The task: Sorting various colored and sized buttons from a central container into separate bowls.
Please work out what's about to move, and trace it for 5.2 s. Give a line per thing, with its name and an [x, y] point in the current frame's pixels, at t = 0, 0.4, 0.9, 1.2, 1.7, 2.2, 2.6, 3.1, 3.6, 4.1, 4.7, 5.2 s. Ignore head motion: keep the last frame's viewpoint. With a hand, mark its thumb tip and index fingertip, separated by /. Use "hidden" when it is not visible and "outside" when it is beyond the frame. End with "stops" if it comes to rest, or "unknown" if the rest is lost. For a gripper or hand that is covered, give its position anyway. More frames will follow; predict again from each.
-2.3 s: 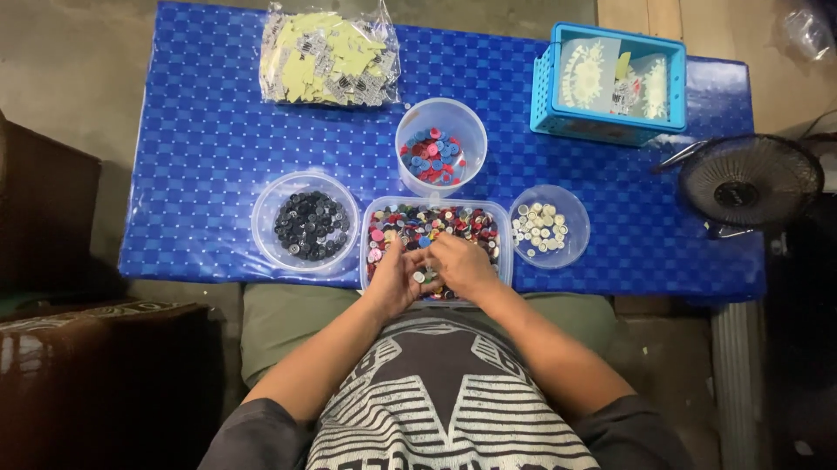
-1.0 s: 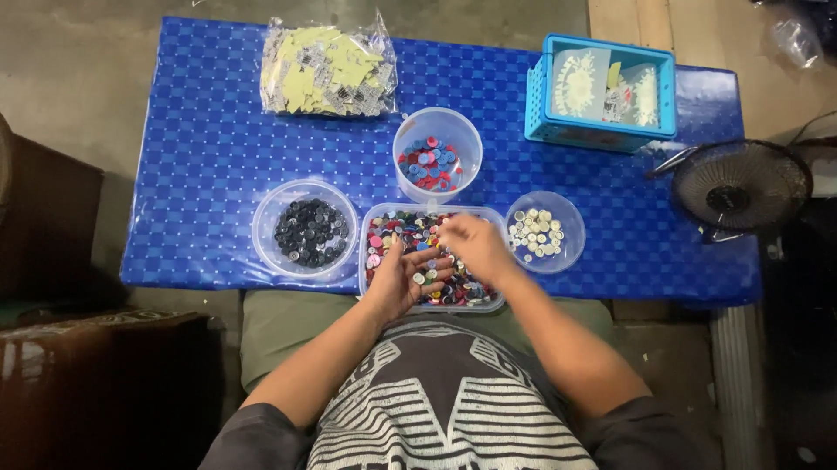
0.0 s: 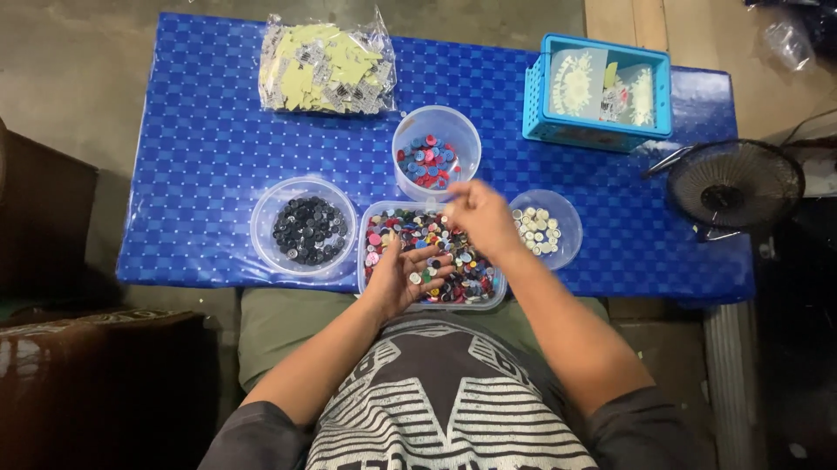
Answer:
round white button: [415, 278] [412, 276] [410, 276] [414, 276] [452, 258] hidden hidden hidden hidden hidden hidden hidden
left hand: [390, 236]/[438, 248] [383, 231]/[434, 244] [382, 233]/[430, 245] [387, 237]/[434, 245] [385, 235]/[435, 247] [388, 234]/[438, 242] [388, 237]/[438, 249] [383, 238]/[435, 246] [396, 234]/[438, 241] [414, 233]/[399, 231] [426, 232]/[419, 239] [427, 235]/[422, 233]
right hand: [448, 213]/[450, 191] [430, 262]/[436, 259] [424, 259]/[419, 253] [409, 277]/[410, 271] [453, 258]/[450, 257] [484, 264]/[482, 260] [436, 268]/[440, 270] [540, 251]/[540, 240] [435, 256]/[436, 248] [465, 248]/[476, 235] [446, 242]/[442, 231] [465, 245]/[452, 234]

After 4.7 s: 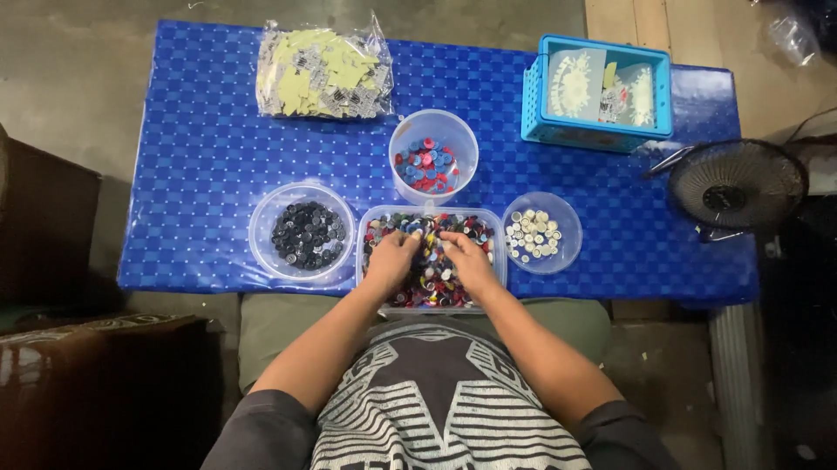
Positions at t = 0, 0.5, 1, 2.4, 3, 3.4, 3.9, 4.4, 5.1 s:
left hand: [423, 235]/[417, 242] [423, 239]/[419, 236] [417, 241]/[407, 217] [395, 237]/[395, 241] [418, 240]/[411, 238] [410, 246]/[409, 240] [415, 232]/[442, 242] [401, 229]/[438, 243] [394, 231]/[436, 240]
right hand: [444, 245]/[439, 234] [462, 248]/[449, 237] [444, 235]/[447, 215] [469, 263]/[472, 244] [455, 250]/[448, 240] [467, 247]/[456, 240] [460, 246]/[448, 238] [440, 260]/[442, 264] [448, 260]/[442, 247]

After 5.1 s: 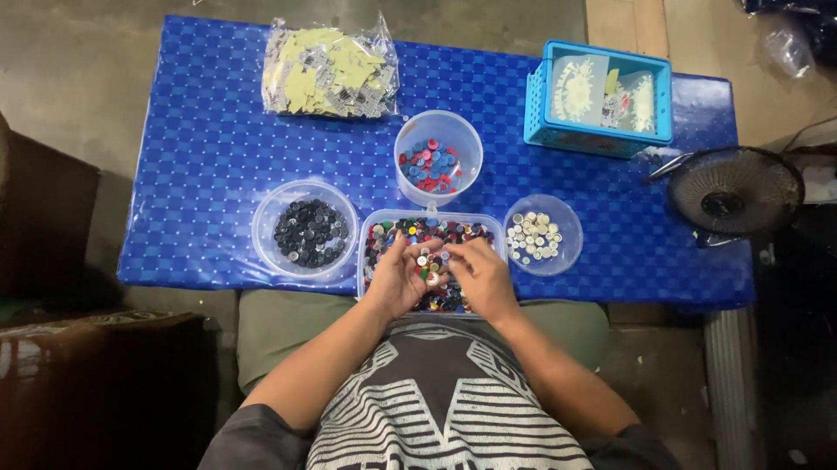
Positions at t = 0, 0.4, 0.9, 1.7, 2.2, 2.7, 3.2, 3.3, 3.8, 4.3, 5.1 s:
left hand: [398, 232]/[439, 242] [400, 233]/[443, 245] [401, 236]/[443, 249] [400, 238]/[441, 249] [401, 238]/[443, 253] [402, 237]/[445, 255] [401, 236]/[442, 256] [400, 236]/[442, 256] [398, 238]/[441, 257] [392, 239]/[435, 256] [399, 252]/[409, 267]
right hand: [451, 262]/[446, 248] [463, 257]/[459, 254] [439, 269]/[441, 265] [433, 266]/[430, 253] [439, 264]/[440, 262] [465, 254]/[466, 255] [470, 251]/[471, 255] [472, 250]/[471, 256] [462, 243]/[466, 248] [463, 201]/[459, 201] [335, 222]/[328, 214]

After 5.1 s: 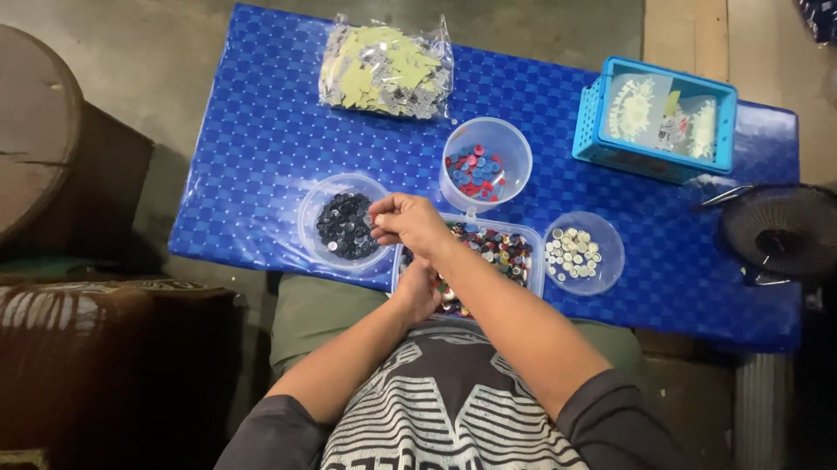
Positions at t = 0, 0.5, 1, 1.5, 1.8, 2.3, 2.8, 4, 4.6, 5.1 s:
small white button: [448, 275] [447, 276] [449, 276] [449, 273] [448, 273] [451, 272] [455, 264] [449, 263] [488, 258] hidden
left hand: [434, 254]/[442, 269] [437, 242]/[466, 262] [432, 243]/[472, 265] [430, 241]/[469, 261] [427, 242]/[468, 260] [428, 242]/[467, 259] [431, 235]/[472, 246] [425, 237]/[458, 249] [429, 237]/[470, 250] [446, 246]/[467, 245]
right hand: [379, 218]/[373, 210] [418, 208]/[420, 202] [499, 179]/[497, 175] [510, 179]/[504, 178] [513, 176]/[510, 175] [471, 273]/[476, 269] [502, 213]/[501, 197] [452, 260]/[450, 251] [488, 258]/[486, 258] [566, 257]/[567, 244]

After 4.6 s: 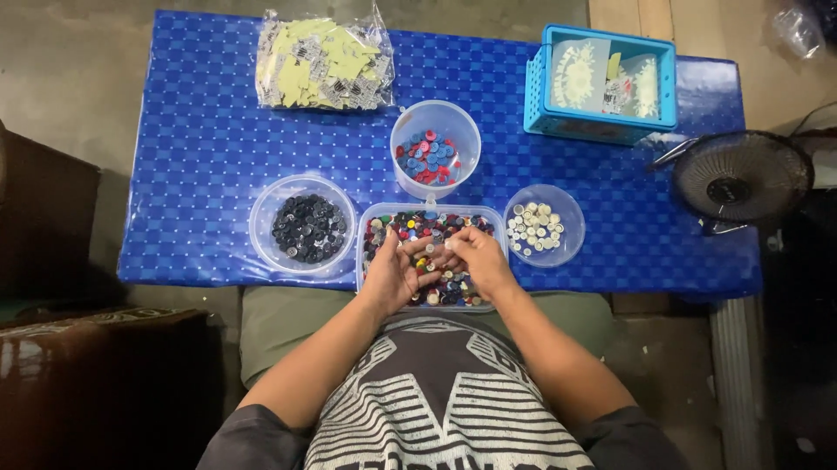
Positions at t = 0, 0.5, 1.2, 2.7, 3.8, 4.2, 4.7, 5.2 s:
left hand: [388, 229]/[432, 238] [406, 236]/[428, 232] [395, 234]/[434, 237] [392, 232]/[437, 242] [386, 229]/[438, 240] stops
right hand: [450, 243]/[448, 244] [526, 232]/[527, 219] [435, 258]/[439, 259] [503, 252]/[504, 249] [492, 197]/[484, 180] [435, 255]/[432, 248] [431, 259]/[437, 255] [416, 249]/[415, 244]

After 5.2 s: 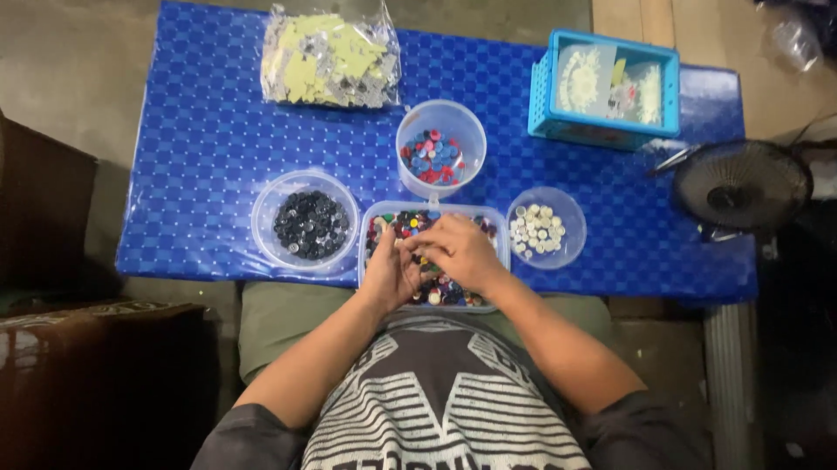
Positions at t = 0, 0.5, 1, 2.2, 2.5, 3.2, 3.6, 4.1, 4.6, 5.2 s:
handful of mixed buttons: [424, 265] [427, 266] [426, 271] [422, 261] [422, 259] [417, 260] [420, 260] [423, 259] [424, 257] [437, 255]
left hand: [384, 225]/[436, 230] [389, 226]/[441, 237] [386, 226]/[437, 242] [383, 226]/[426, 236] [379, 228]/[423, 237] [373, 220]/[423, 233] [377, 225]/[423, 234] [400, 226]/[424, 235] [381, 226]/[425, 230] [402, 220]/[443, 230]
right hand: [418, 248]/[417, 243] [424, 254]/[422, 246] [388, 226]/[380, 211] [446, 239]/[450, 229] [473, 241]/[473, 230] [413, 225]/[404, 214] [413, 269]/[419, 263] [453, 232]/[452, 229] [447, 229]/[444, 216] [453, 256]/[451, 247]

